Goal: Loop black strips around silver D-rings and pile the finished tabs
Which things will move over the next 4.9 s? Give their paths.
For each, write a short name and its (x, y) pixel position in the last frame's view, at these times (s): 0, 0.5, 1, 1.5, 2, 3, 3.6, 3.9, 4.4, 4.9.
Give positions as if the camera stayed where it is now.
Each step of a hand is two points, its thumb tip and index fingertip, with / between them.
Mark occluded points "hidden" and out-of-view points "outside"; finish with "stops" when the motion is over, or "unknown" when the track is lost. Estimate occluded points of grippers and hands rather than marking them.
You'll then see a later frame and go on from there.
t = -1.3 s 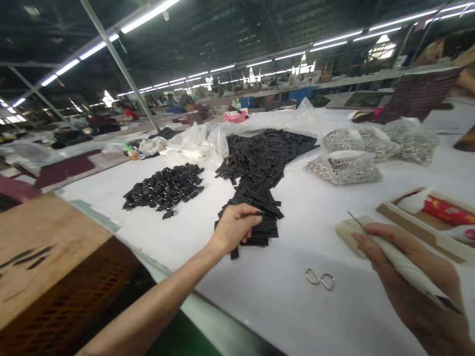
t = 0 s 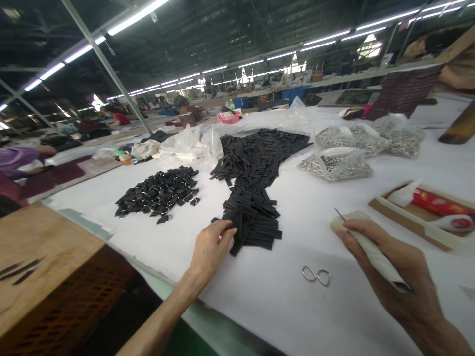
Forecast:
white-handled needle tool: (374, 254) (376, 248) (326, 277) (307, 286) (317, 294) (345, 261) (347, 268) (322, 271) (332, 272) (343, 257)
black webbing strip: hidden hidden hidden (280, 205) (277, 205) (312, 250) (307, 237) (303, 232) (304, 233) (313, 235)
silver D-ring: (309, 274) (309, 274) (309, 274) hidden hidden (324, 242) (307, 233) (304, 230) (305, 239) hidden
left hand: (234, 228)/(235, 224) (264, 234)/(271, 237) (266, 225)/(271, 229) (283, 205)/(285, 204) (279, 206)/(280, 204) (316, 252)/(325, 260) (313, 238)/(314, 226) (307, 238)/(311, 230) (307, 234)/(304, 235) (317, 233)/(324, 242)
right hand: (344, 239)/(342, 228) (355, 230)/(349, 226) (321, 268)/(311, 260) (318, 283)/(302, 282) (326, 279)/(316, 284) (331, 243)/(330, 242) (331, 244)/(331, 247) (320, 249)/(314, 262) (317, 247)/(318, 248) (322, 239)/(328, 241)

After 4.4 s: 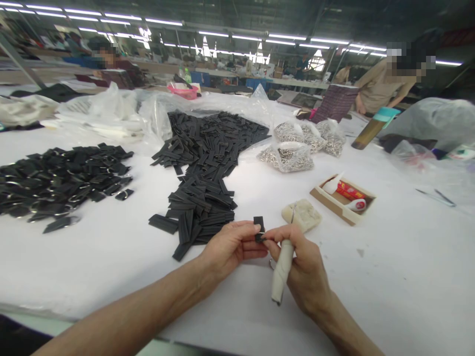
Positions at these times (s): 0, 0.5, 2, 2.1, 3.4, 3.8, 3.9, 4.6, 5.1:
white-handled needle tool: (283, 265) (292, 249) (291, 246) (291, 246) (290, 245) (305, 243) (319, 238) (365, 223) (351, 217)
black webbing strip: (259, 228) (267, 230) (268, 235) (267, 233) (266, 236) stops
left hand: (261, 229)/(258, 231) (271, 229)/(277, 236) (274, 240)/(277, 246) (276, 241)/(279, 241) (277, 239)/(274, 242) (270, 236)/(271, 240) stops
right hand: (270, 242)/(271, 243) (275, 233)/(280, 235) (273, 233)/(279, 234) (274, 233)/(280, 234) (274, 232)/(279, 235) (279, 227)/(292, 234) (291, 221)/(299, 230) (331, 208)/(333, 225) (326, 210)/(327, 222)

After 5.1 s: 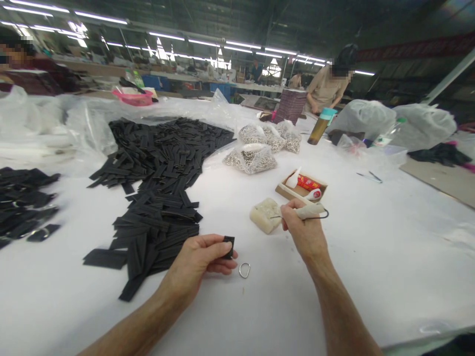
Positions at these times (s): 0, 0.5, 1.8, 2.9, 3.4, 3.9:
white-handled needle tool: (305, 212) (315, 213) (283, 228) (296, 237) (284, 243) (278, 249)
black webbing strip: (228, 247) (229, 248) (236, 258) (228, 254) (220, 247) (54, 236)
left hand: (235, 244)/(235, 249) (235, 246)/(236, 250) (243, 259)/(245, 265) (234, 252)/(235, 260) (226, 245)/(226, 250) (65, 235)/(67, 236)
right hand: (285, 208)/(287, 221) (288, 206)/(291, 219) (256, 228)/(264, 241) (262, 227)/(266, 231) (256, 233)/(259, 229) (259, 237)/(257, 226)

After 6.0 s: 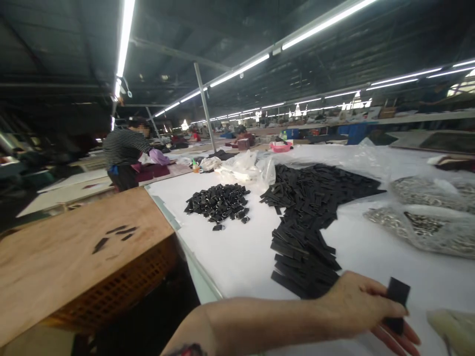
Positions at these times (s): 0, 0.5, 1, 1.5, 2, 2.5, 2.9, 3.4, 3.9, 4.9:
white-handled needle tool: outside outside outside outside outside outside outside outside (471, 355) outside
silver D-ring: hidden (439, 319) (430, 314) (446, 327) (438, 334) (409, 320) (390, 296) (391, 310) hidden hidden
black webbing strip: (396, 305) (404, 317) (412, 329) (433, 347) (418, 347) (411, 324) (395, 300) (392, 299) (406, 302) (409, 312)
left hand: (405, 311)/(402, 316) (425, 337)/(421, 343) (429, 343)/(437, 355) outside (430, 354)/outside (424, 328)/(408, 296) (399, 310)/(410, 301) (406, 308)/(398, 311) (428, 321)/(432, 321) (416, 325)/(422, 345)

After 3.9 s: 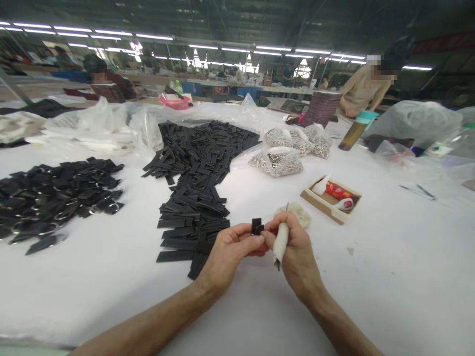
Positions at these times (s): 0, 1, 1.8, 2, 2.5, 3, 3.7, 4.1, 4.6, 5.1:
white-handled needle tool: (281, 242) (282, 242) (282, 243) (280, 244) (281, 244) (279, 249) (361, 219) (341, 214) (333, 213) (331, 221)
black webbing strip: (257, 228) (259, 234) (257, 236) (257, 236) (258, 236) (257, 237) (259, 241) (262, 243) stops
left hand: (265, 235)/(269, 232) (262, 240)/(264, 252) (263, 240)/(269, 242) (264, 241)/(268, 242) (263, 238)/(268, 242) (264, 238)/(266, 244) (265, 238)/(265, 245) (271, 243)/(269, 248) (270, 245)/(271, 252) (270, 245)/(275, 250)
right hand: (265, 232)/(271, 230) (265, 232)/(271, 230) (263, 233)/(271, 233) (264, 233)/(270, 234) (265, 234)/(270, 233) (266, 235)/(269, 236) (332, 201)/(323, 209) (314, 207)/(320, 223) (311, 209)/(316, 223) (302, 214)/(306, 229)

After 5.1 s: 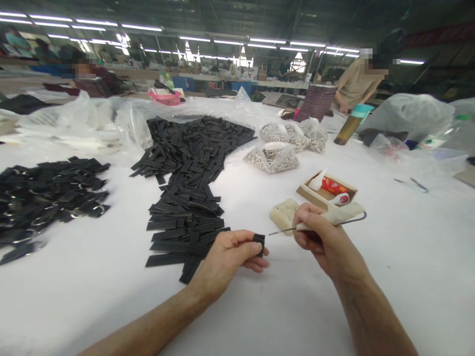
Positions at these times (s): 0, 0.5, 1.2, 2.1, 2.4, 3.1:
white-handled needle tool: (328, 219) (317, 222) (328, 218) (336, 232) (311, 251) (287, 251)
black webbing strip: (258, 244) (262, 248) (259, 254) (258, 253) (251, 238) (252, 237)
left hand: (265, 245)/(270, 251) (267, 250)/(274, 256) (267, 256)/(268, 266) (265, 254)/(267, 264) (259, 238)/(261, 242) (255, 238)/(256, 238)
right hand: (298, 212)/(302, 228) (286, 219)/(293, 234) (297, 214)/(304, 229) (296, 214)/(298, 219) (279, 228)/(278, 221) (260, 235)/(264, 235)

